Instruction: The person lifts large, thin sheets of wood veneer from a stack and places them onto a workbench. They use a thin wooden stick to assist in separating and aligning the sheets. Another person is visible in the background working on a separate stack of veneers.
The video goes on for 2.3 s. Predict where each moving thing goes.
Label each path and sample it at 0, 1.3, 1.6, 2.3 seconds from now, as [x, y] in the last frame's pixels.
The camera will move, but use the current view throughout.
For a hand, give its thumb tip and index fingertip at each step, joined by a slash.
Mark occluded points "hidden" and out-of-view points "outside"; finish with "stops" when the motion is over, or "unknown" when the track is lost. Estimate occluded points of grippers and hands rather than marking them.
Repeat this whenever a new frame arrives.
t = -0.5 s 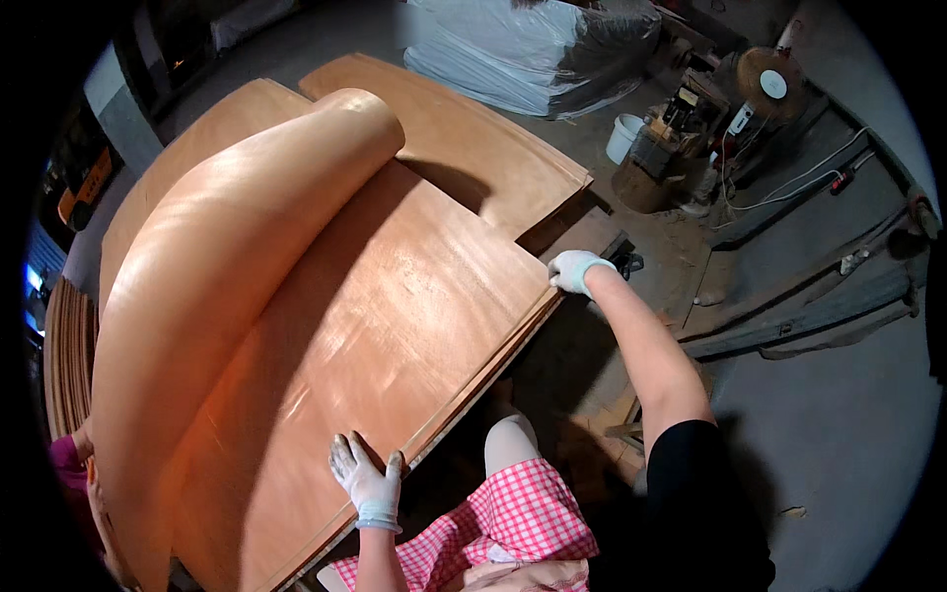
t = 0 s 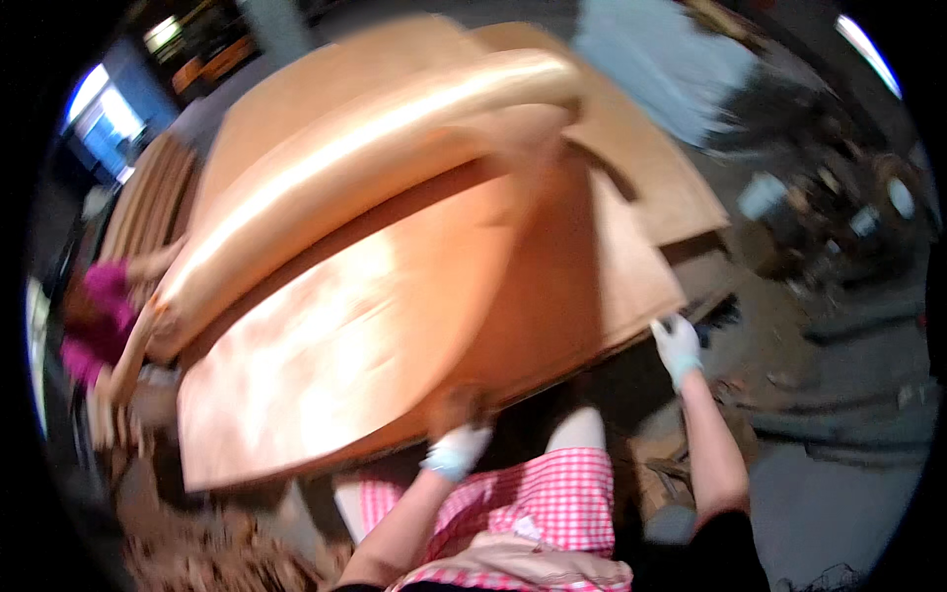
large thin wood veneer sheet: [370, 318] [350, 356] [402, 334] [488, 292]
left hand: [491, 413]/[474, 389] [231, 469]/[230, 470] [277, 437]/[253, 428] [449, 404]/[413, 364]
right hand: [650, 323]/[656, 323] [539, 370]/[565, 359] [526, 378]/[549, 368] [672, 303]/[671, 300]

